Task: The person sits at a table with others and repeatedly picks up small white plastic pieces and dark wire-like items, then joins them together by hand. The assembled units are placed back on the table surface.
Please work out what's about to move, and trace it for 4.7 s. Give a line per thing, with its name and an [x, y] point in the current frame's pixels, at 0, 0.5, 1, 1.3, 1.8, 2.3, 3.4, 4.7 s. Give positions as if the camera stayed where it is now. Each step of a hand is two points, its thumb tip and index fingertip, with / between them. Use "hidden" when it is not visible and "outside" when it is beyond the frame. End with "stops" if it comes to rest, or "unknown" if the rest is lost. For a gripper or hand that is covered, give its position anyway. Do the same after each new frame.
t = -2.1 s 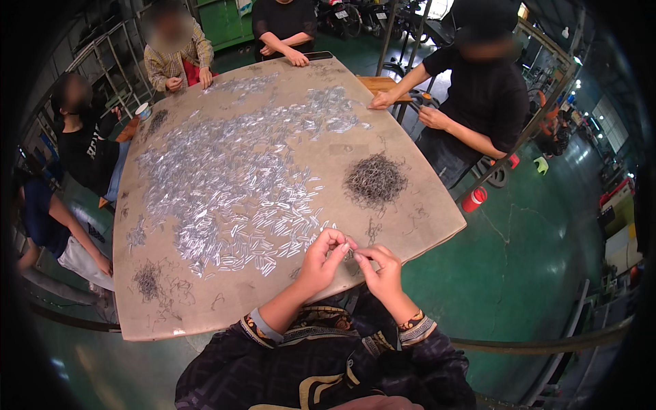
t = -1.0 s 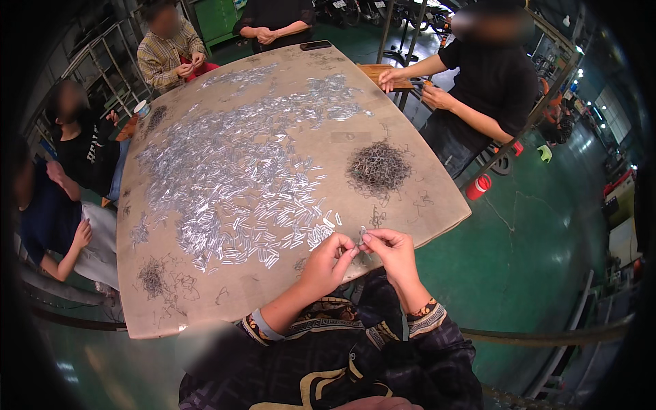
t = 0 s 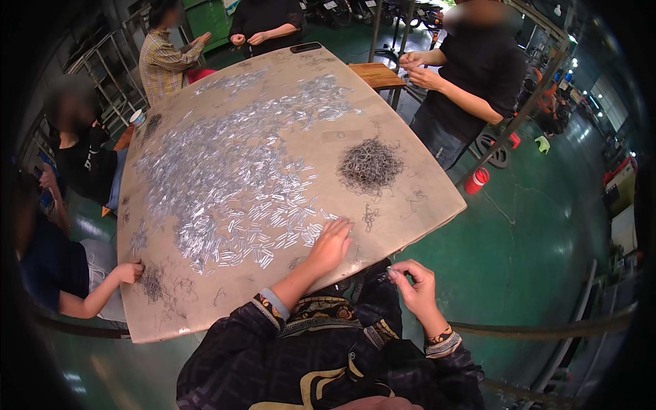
chain of linked plastic pieces and wire hooks: [385, 275] [375, 283] [366, 283] [367, 281] [365, 279] [363, 278] [352, 294] [362, 280]
small white plastic piece: hidden hidden hidden hidden hidden hidden [338, 231] [362, 266]
dark wire hook: hidden hidden hidden hidden [356, 228] [364, 268] hidden hidden
left hand: [350, 240]/[351, 224] [351, 219]/[356, 215] [352, 230]/[350, 229] [352, 225]/[351, 222] [351, 238]/[350, 235] [361, 271]/[360, 270] [356, 291]/[357, 288] [360, 285]/[359, 282]
right hand: [392, 271]/[392, 271] [381, 280]/[381, 277] [371, 281]/[371, 278] [371, 281]/[372, 277] unknown

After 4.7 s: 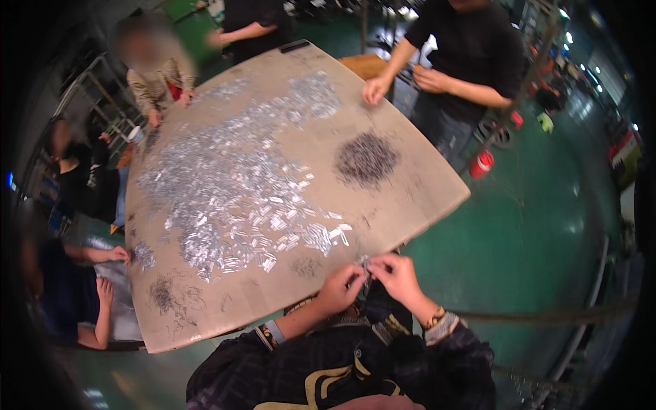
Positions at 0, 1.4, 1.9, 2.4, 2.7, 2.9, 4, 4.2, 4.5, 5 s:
small white plastic piece: hidden hidden hidden hidden hidden hidden [344, 224] [344, 224] [344, 225] [366, 253]
left hand: [363, 281]/[363, 278] [351, 244]/[349, 241] [356, 234]/[354, 233] [306, 242]/[307, 242] [345, 226]/[344, 225] [348, 223]/[347, 222] [358, 279]/[360, 276] [359, 284]/[361, 281] [363, 286]/[363, 283] [364, 276]/[364, 273]
right hand: [370, 268]/[370, 263] [377, 272]/[376, 268] [372, 274]/[371, 270] [370, 274]/[369, 270] [369, 274]/[368, 270] [371, 274]/[371, 270] [377, 254]/[376, 250] [355, 233]/[354, 225] [349, 228]/[349, 224] [369, 256]/[369, 254]

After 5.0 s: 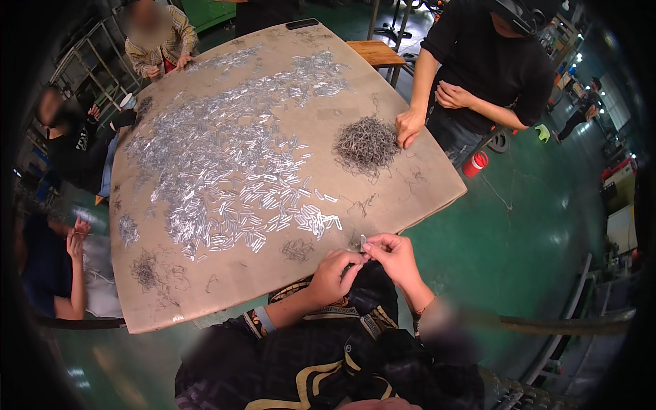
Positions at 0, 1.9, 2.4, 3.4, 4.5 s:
chain of linked plastic pieces and wire hooks: [364, 258] [362, 263] [359, 267] [347, 267] [364, 267]
dark wire hook: hidden [347, 206] [358, 259] hidden hidden
left hand: [358, 266]/[358, 263] [344, 204]/[345, 205] [356, 262]/[354, 262] [355, 268]/[356, 264] [362, 272]/[361, 267]
right hand: [364, 246]/[364, 244] [366, 263]/[368, 259] [362, 266]/[364, 261] [351, 236]/[354, 228] [372, 253]/[369, 254]

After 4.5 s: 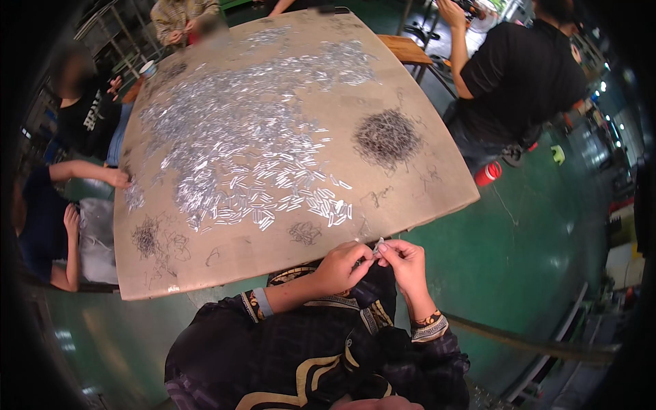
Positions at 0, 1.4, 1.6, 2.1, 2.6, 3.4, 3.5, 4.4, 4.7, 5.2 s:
chain of linked plastic pieces and wire hooks: [371, 258] [375, 254] [369, 253] [370, 253] [359, 266] [359, 263] [360, 262] [376, 256] stops
dark wire hook: hidden [371, 206] [371, 240] hidden hidden hidden hidden hidden hidden hidden
left hand: [368, 264]/[368, 258] [366, 203]/[364, 203] [369, 242]/[367, 241] [367, 250]/[369, 245] [359, 269]/[360, 265] [360, 263]/[360, 258] [359, 259]/[360, 256] [340, 222]/[340, 204] [365, 205]/[369, 194] [379, 199]/[379, 196]
right hand: [381, 246]/[377, 246] [382, 254]/[382, 251] [375, 253]/[377, 249] [374, 256]/[374, 253] [350, 217]/[356, 215] [359, 211]/[360, 208] [365, 223]/[365, 217] [380, 258]/[381, 253] unknown

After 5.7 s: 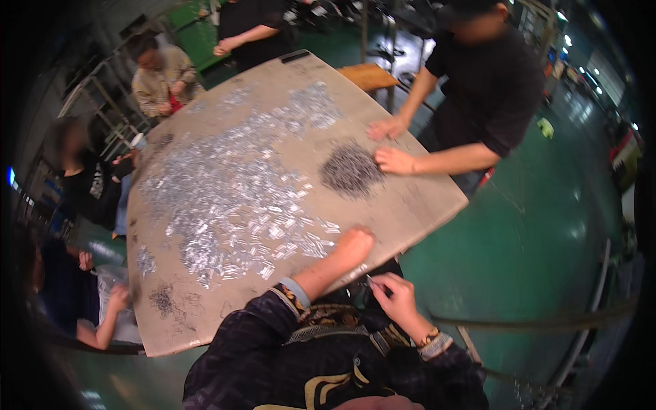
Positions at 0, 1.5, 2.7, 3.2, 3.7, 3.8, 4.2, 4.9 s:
chain of linked plastic pieces and wire hooks: [368, 282] [365, 285] [360, 293] [369, 287] [368, 287] [370, 286] [373, 279] [376, 279]
small white plastic piece: hidden [344, 246] [348, 245] [371, 277] [371, 278] [373, 278] hidden hidden
left hand: [366, 244]/[366, 242] [360, 282]/[359, 279] [361, 296]/[360, 291] [366, 291]/[365, 287] [364, 289]/[361, 286] [364, 288]/[362, 284] [361, 279]/[359, 276] [365, 232]/[363, 229]
right hand: [374, 286]/[373, 281] [369, 287]/[371, 283] [353, 250]/[351, 245] [374, 281]/[374, 276] [374, 282]/[375, 279] [375, 282]/[376, 279] [379, 279]/[380, 279] [379, 277]/[380, 276]

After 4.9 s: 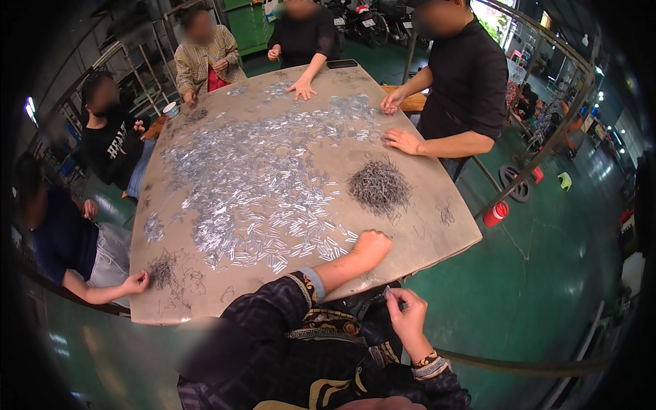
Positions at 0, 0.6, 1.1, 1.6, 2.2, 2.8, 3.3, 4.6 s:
chain of linked plastic pieces and wire hooks: [385, 294] [375, 294] [371, 300] [359, 308] [360, 305] [371, 294] [370, 297] [375, 303]
small white plastic piece: [359, 257] [359, 257] [359, 257] [359, 257] [366, 269] [373, 284] hidden hidden
left hand: [380, 248]/[379, 245] [368, 293]/[366, 289] [366, 299]/[367, 294] [361, 308]/[362, 306] [363, 307]/[364, 303] [368, 303]/[367, 298] [369, 307]/[366, 302] [362, 241]/[358, 236]
right hand: [389, 294]/[390, 292] [381, 297]/[382, 294] [375, 301]/[376, 298] [354, 273]/[351, 269] [353, 268]/[354, 265] [377, 289]/[379, 286] [375, 298]/[376, 294] [380, 305]/[381, 301]

